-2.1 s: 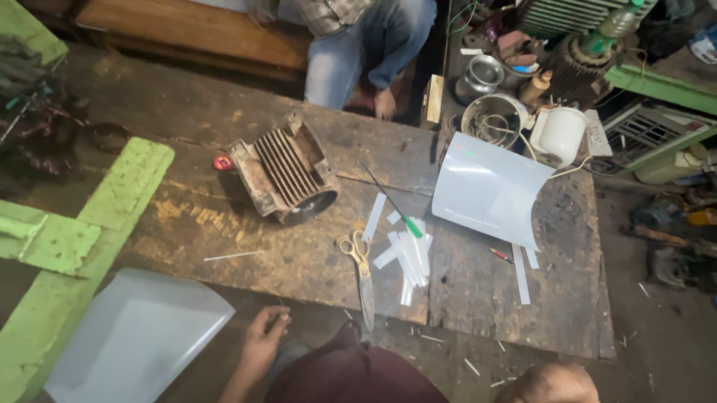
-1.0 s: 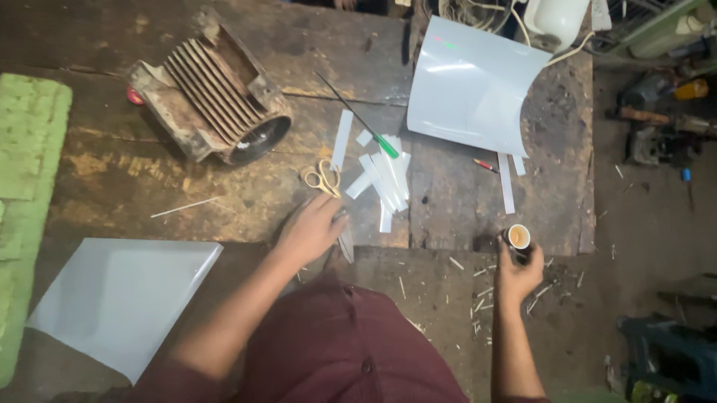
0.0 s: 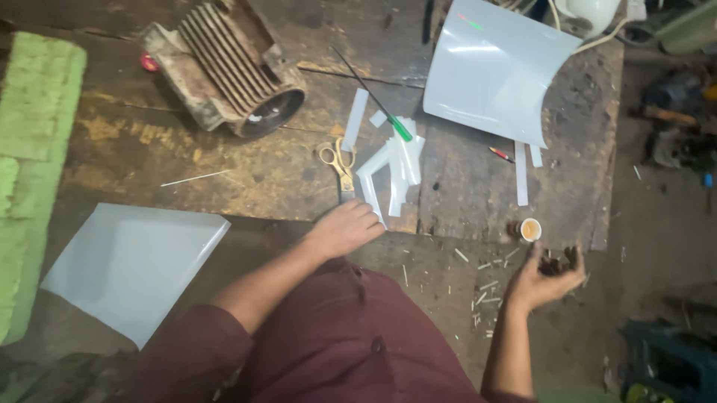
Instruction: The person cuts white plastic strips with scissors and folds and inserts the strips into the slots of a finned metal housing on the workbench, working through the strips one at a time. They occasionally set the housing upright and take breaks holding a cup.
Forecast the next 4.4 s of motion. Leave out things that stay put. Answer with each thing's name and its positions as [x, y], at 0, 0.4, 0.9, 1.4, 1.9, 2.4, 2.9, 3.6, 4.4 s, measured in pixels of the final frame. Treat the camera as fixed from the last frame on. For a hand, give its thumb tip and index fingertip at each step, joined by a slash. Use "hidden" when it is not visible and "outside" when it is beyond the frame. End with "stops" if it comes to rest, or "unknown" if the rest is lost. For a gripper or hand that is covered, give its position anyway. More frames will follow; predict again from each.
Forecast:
white plastic strip: [371, 197] [383, 213] [310, 209] [257, 196] [236, 200] [212, 206] [207, 218] [217, 219] [214, 250]
left hand: [368, 233]/[375, 227] [377, 211]/[380, 191] [323, 214]/[331, 200] [295, 205]/[303, 196] [280, 211]/[285, 199] [264, 221]/[268, 204] [253, 230]/[263, 207] [272, 224]/[283, 217] [292, 224]/[297, 218]
right hand: [536, 241]/[577, 244] [396, 221]/[401, 204] [342, 229]/[343, 212] [304, 228]/[307, 210] [305, 218]/[307, 212] [289, 220]/[291, 216] [294, 227]/[301, 216] [284, 231]/[290, 232] [298, 237]/[301, 227]

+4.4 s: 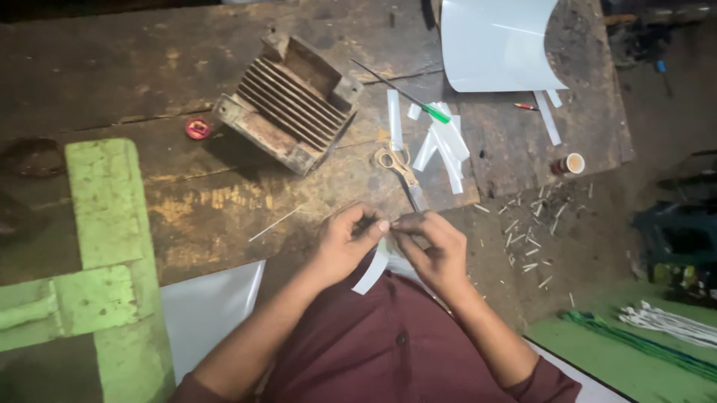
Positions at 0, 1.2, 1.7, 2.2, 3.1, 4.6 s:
brass-handled scissors: [408, 176] [390, 198] [391, 200] [407, 180] [424, 208] [408, 166]
white plastic strip: [373, 269] [349, 189] [349, 186] [336, 185] hidden [334, 187]
left hand: [385, 227]/[383, 221] [372, 216]/[376, 189] [373, 220]/[377, 196] [375, 204]/[388, 188] [395, 178]/[394, 169] [381, 203]/[390, 192]
right hand: [398, 236]/[400, 227] [389, 190]/[384, 180] [393, 197]/[382, 183] [391, 173]/[396, 159] [411, 191]/[415, 177] [397, 167]/[410, 153]

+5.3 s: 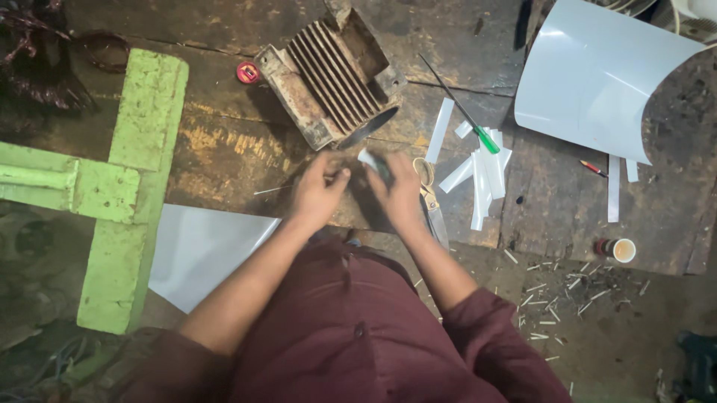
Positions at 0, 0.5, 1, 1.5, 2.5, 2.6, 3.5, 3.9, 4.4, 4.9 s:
white plastic strip: [371, 161] [371, 152] [370, 144] [371, 140] [366, 138] hidden hidden hidden hidden hidden
white plastic strip: [440, 130] [440, 130] [440, 130] [440, 130] [440, 130] [440, 130] [440, 130] [442, 127] [441, 184] [453, 221]
left hand: [345, 173]/[340, 159] [294, 209]/[292, 201] [293, 214]/[290, 203] [292, 215]/[291, 206] [291, 218]/[289, 208] [291, 220]/[289, 209] [303, 219]/[302, 211] [315, 217]/[313, 209] [337, 221]/[338, 213] [356, 221]/[359, 207]
right hand: [366, 167]/[372, 150] [364, 131]/[370, 122] [366, 151]/[379, 134] [367, 148]/[380, 141] [367, 137]/[369, 127] [366, 139]/[365, 128] [358, 142]/[359, 119] [429, 163]/[431, 141] [453, 238]/[445, 216] [469, 232]/[473, 224]

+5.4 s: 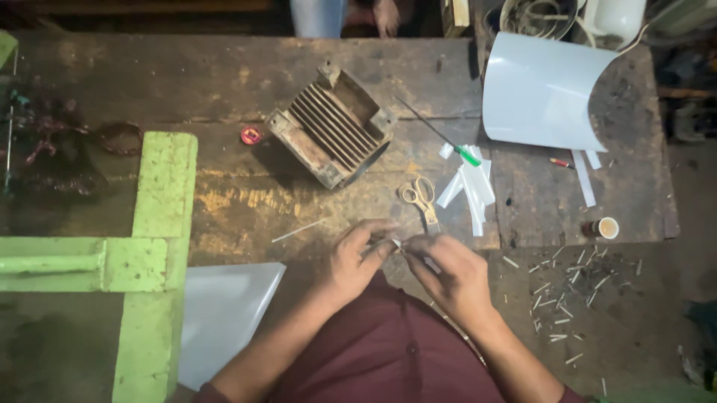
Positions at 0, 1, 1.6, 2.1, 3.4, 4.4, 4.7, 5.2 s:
brass-handled scissors: [429, 214] [429, 214] [429, 214] [429, 214] [429, 214] [438, 204] [416, 227] [407, 230]
white plastic strip: [398, 244] [381, 285] [391, 235] [374, 263] [380, 279] [367, 212] stops
left hand: [388, 245]/[392, 226] [406, 256]/[405, 241] [386, 255]/[386, 232] [359, 268]/[364, 242] [402, 248]/[401, 239] [389, 242]/[394, 227] stops
right hand: [410, 256]/[412, 244] [420, 251]/[422, 245] [409, 252]/[407, 242] [409, 254]/[421, 242] [422, 253]/[424, 243] [426, 204]/[437, 189] [407, 226]/[409, 213] [414, 226]/[410, 210]

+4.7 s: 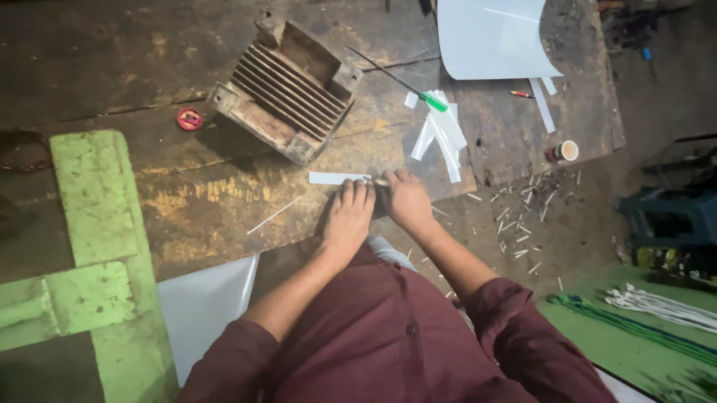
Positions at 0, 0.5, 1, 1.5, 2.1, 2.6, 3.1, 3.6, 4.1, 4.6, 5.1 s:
brass-handled scissors: [389, 185] [380, 189] [403, 208] [416, 193] [404, 175] [394, 177] [391, 161] [404, 169] stops
white plastic strip: [338, 178] [340, 177] [362, 166] [386, 192] [344, 167] [344, 169] [336, 168] [354, 180] [337, 131] [343, 136] [336, 131]
left hand: [365, 207]/[369, 180] [365, 207]/[367, 183] [372, 208]/[390, 197] [377, 198]/[372, 189] [373, 196]/[375, 180] [364, 205]/[374, 175] [366, 197]/[374, 184] [342, 179]/[338, 170] [297, 201]/[290, 193] [294, 223]/[291, 214] [297, 225]/[295, 217]
right hand: [379, 185]/[379, 171] [386, 184]/[379, 168] [386, 180]/[379, 194] [392, 195]/[389, 189] [391, 172]/[395, 157] [382, 171]/[387, 158] [382, 164]/[390, 154] [355, 192]/[356, 167] [333, 136]/[334, 117] [326, 126]/[328, 116] [333, 140]/[338, 116]

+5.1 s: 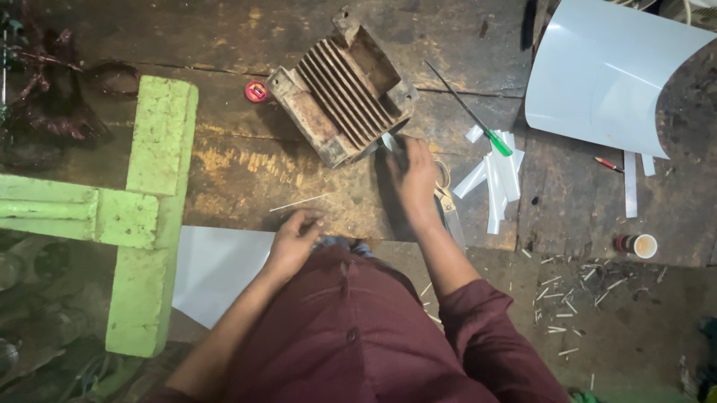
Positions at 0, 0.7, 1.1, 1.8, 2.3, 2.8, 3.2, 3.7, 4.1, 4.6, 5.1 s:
left hand: [323, 221]/[325, 212] [328, 225]/[328, 218] [331, 226]/[332, 218] [329, 232]/[329, 223] [294, 113]/[265, 91] [315, 136]/[300, 123] [318, 145]/[318, 141] [337, 141]/[334, 123] [337, 146]/[341, 122] [301, 82]/[303, 76] [263, 120]/[254, 102]
right hand: [384, 152]/[396, 130] [383, 151]/[392, 134] [379, 146]/[389, 136] [375, 146]/[380, 124] [379, 145]/[377, 122] [435, 115]/[399, 111] [442, 85]/[415, 85] [457, 97]/[437, 100] [434, 87]/[413, 87] [409, 149]/[389, 144] [502, 223]/[510, 200]

